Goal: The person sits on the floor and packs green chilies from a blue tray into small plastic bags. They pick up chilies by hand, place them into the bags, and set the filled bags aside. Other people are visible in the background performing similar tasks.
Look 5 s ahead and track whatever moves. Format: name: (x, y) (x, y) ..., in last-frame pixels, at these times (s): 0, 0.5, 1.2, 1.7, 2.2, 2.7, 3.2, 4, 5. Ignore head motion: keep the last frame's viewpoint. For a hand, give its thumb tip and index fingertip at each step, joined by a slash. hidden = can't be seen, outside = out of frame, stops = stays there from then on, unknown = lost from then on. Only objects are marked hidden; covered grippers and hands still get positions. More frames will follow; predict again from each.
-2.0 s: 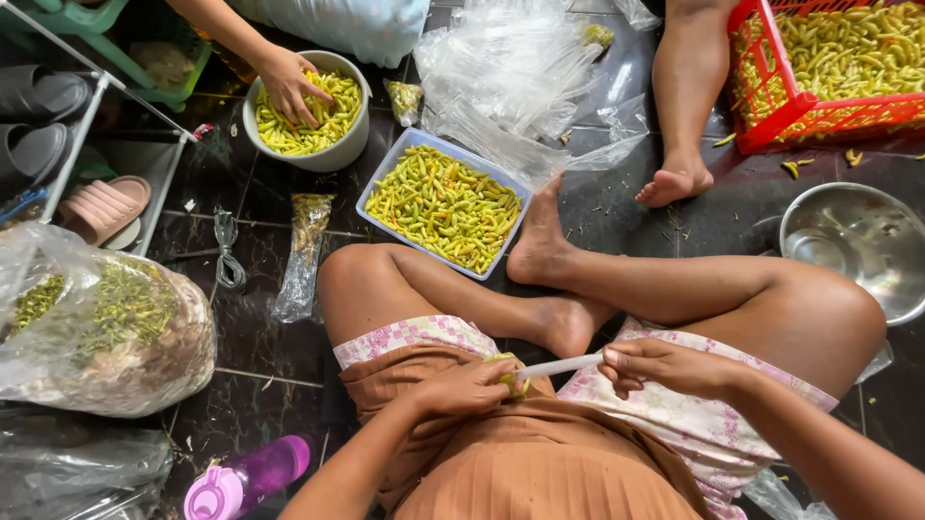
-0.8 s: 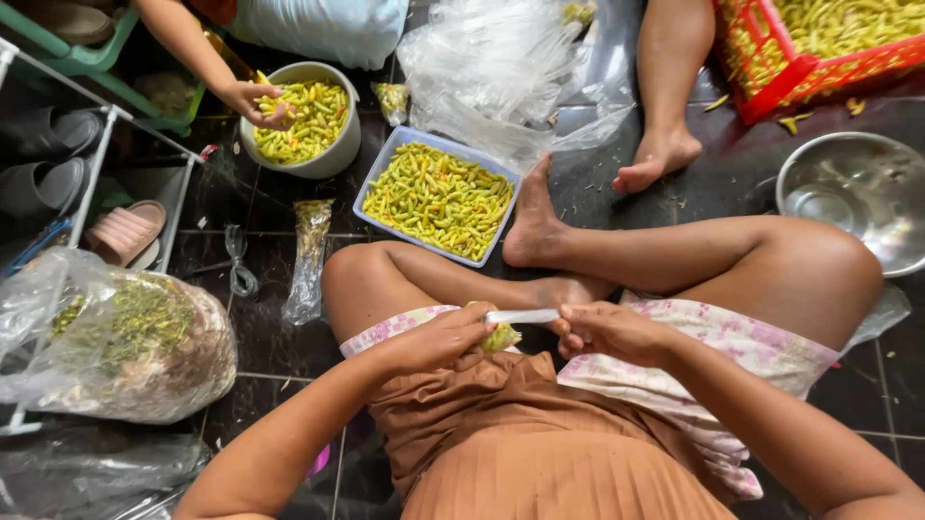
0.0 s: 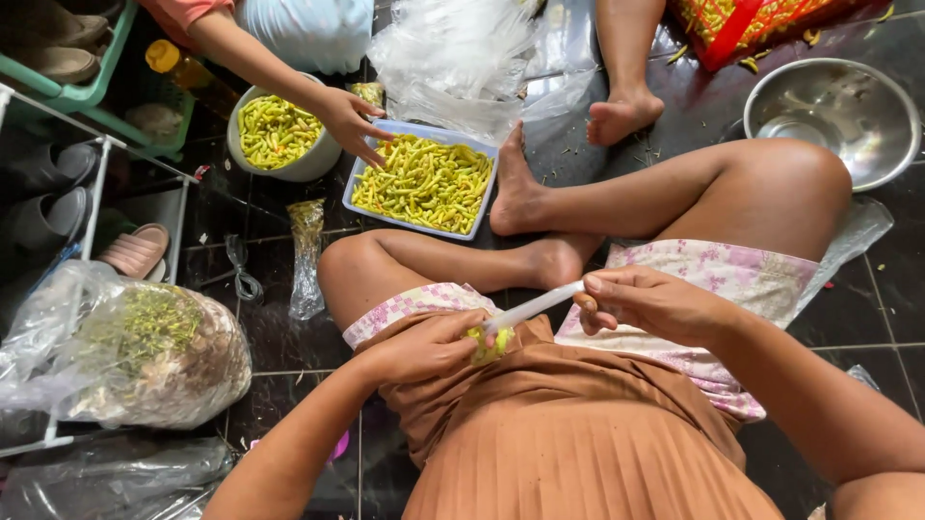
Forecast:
small filled bag of green chilies: (494, 338) (476, 341) (465, 372) (422, 378) (365, 357) (382, 324) (377, 346) (523, 402) (477, 375)
left hand: (471, 339)/(505, 317) (485, 354)/(493, 341) (446, 359)/(481, 348) (398, 372)/(416, 381) (352, 369)/(362, 358) (372, 331)/(375, 319) (372, 342)/(373, 344) (492, 416)/(523, 383) (470, 359)/(476, 364)
right hand: (588, 280)/(586, 309) (599, 337)/(601, 370) (563, 342)/(566, 372) (505, 303)/(502, 328) (437, 300)/(441, 328) (467, 306)/(467, 326) (448, 347)/(453, 377) (510, 337)/(495, 346) (484, 355)/(478, 354)

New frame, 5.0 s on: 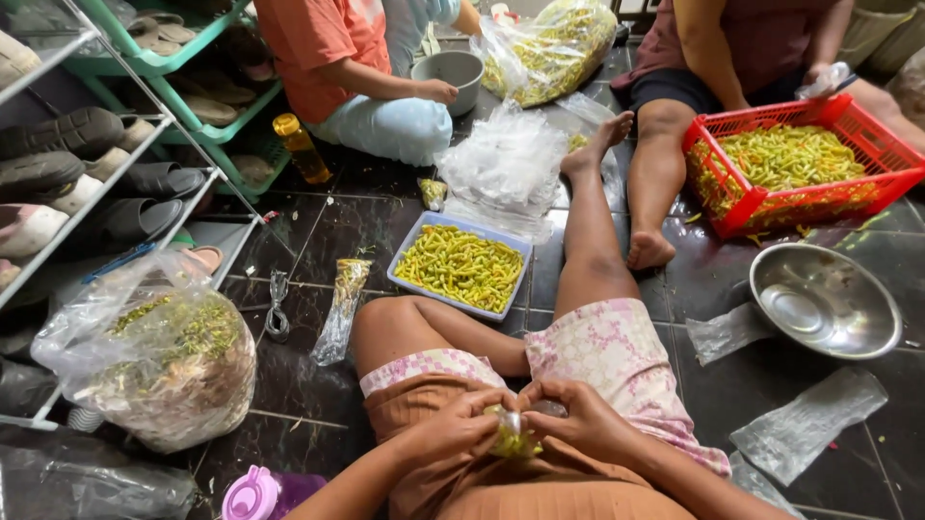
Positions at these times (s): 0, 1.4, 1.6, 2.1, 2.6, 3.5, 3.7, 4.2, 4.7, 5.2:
small filled bag of green chilies: (513, 435) (533, 424) (532, 418) (547, 440) (550, 393) (536, 396) (544, 407) (561, 404) (550, 400) (548, 398)
left hand: (509, 417)/(515, 422) (535, 424)/(535, 423) (527, 442)/(543, 430) (526, 466)/(551, 475) (539, 412)/(532, 434) (525, 445)/(550, 431) (528, 451)/(534, 459) (553, 418)/(555, 442) (537, 428)/(550, 434) (540, 429)/(544, 433)
right hand: (523, 416)/(517, 414) (540, 424)/(553, 413) (550, 429)/(545, 412) (572, 471)/(573, 454) (541, 406)/(537, 369) (554, 399)/(558, 408) (553, 454)/(553, 426) (567, 428)/(568, 421) (555, 429)/(559, 411) (545, 421)/(553, 412)

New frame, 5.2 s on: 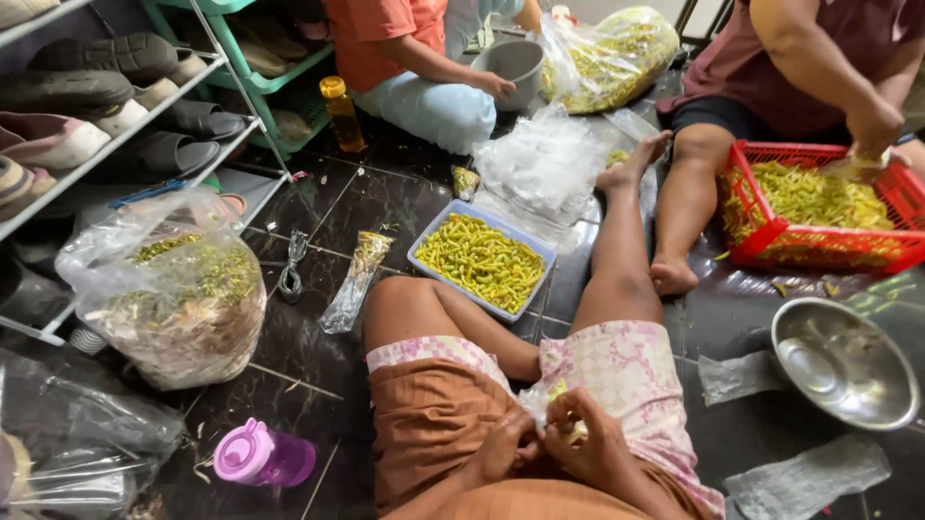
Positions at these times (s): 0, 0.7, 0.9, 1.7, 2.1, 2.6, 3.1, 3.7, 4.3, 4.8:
small filled bag of green chilies: (554, 406) (553, 398) (552, 405) (552, 405) (547, 408) (564, 406) (566, 406) (556, 407) (551, 413) (650, 312)
left hand: (539, 434)/(543, 439) (544, 408)/(536, 421) (530, 417)/(526, 432) (534, 408)/(536, 423) (522, 420)/(514, 439) (526, 404)/(510, 435) (545, 412)/(550, 417) (550, 413)/(546, 430) (541, 402)/(547, 398) (531, 398)/(539, 399)
right hand: (548, 428)/(558, 421) (551, 424)/(546, 397) (551, 433)/(558, 419) (550, 418)/(548, 397) (555, 436)/(561, 430) (576, 441)/(581, 432) (577, 436)/(599, 437) (556, 438)/(573, 440) (556, 406)/(559, 404) (721, 321)/(721, 306)

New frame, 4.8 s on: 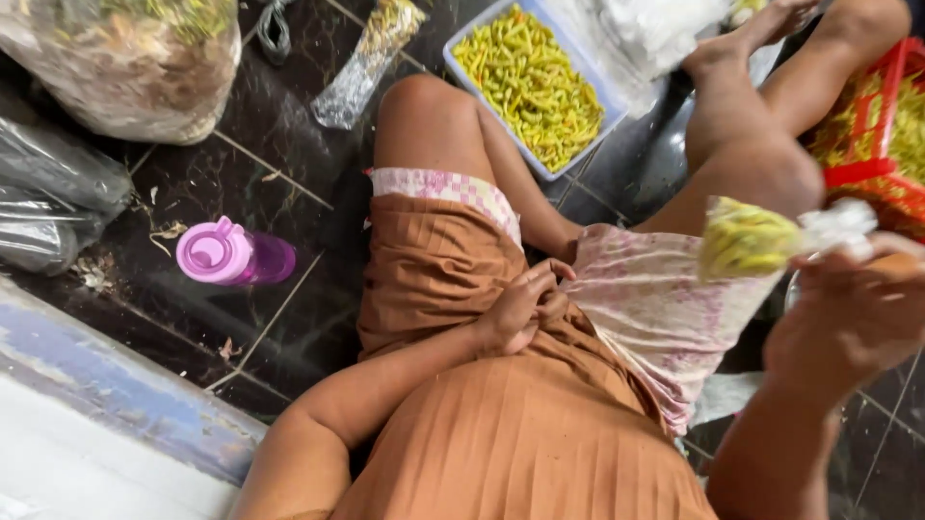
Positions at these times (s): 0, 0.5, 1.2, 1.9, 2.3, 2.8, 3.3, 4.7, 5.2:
small filled bag of green chilies: (766, 238) (710, 160) hidden hidden hidden hidden hidden hidden hidden
narrow clear plastic bag: hidden hidden hidden (637, 53) (645, 137) (623, 240) (560, 143) (590, 139) (548, 158)
left hand: (563, 279)/(573, 283) (573, 277)/(580, 281) (568, 265)/(577, 272) (564, 248)/(574, 253) (568, 205)/(579, 209) (554, 254)/(559, 252) (547, 230)/(553, 227) (558, 181)/(566, 167) (509, 164)/(527, 169)
right hand: (862, 284)/(874, 266) (771, 135)/(806, 119) outside (649, 80)/(658, 70) (687, 139)/(676, 128) (641, 250)/(614, 231) (581, 202)/(598, 163) (560, 186)/(568, 162) (583, 151)/(575, 133)

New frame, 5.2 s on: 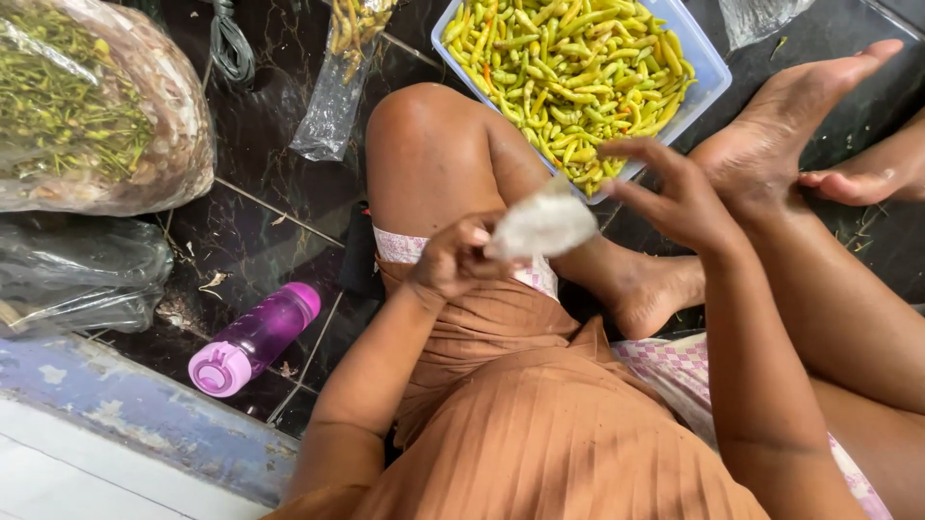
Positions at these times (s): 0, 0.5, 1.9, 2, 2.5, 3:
blue tray of green chilies: (575, 75) (606, 81) (585, 71) stops
narrow clear plastic bag: (543, 225) (536, 203) (628, 117) (627, 113) (608, 131) (598, 139)
handful of green chilies: hidden hidden (764, 91) (786, 78) (686, 111) (664, 138)
left hand: (488, 242)/(515, 241) (478, 225)/(523, 205) (596, 139)/(618, 143) (595, 140)/(610, 145) (608, 150)/(620, 147) (601, 153)/(613, 145)
right hand: (605, 193)/(599, 157) (602, 220)/(602, 211) (745, 85)/(754, 58) (764, 77)/(780, 45) (662, 108)/(676, 101) (650, 128)/(647, 122)

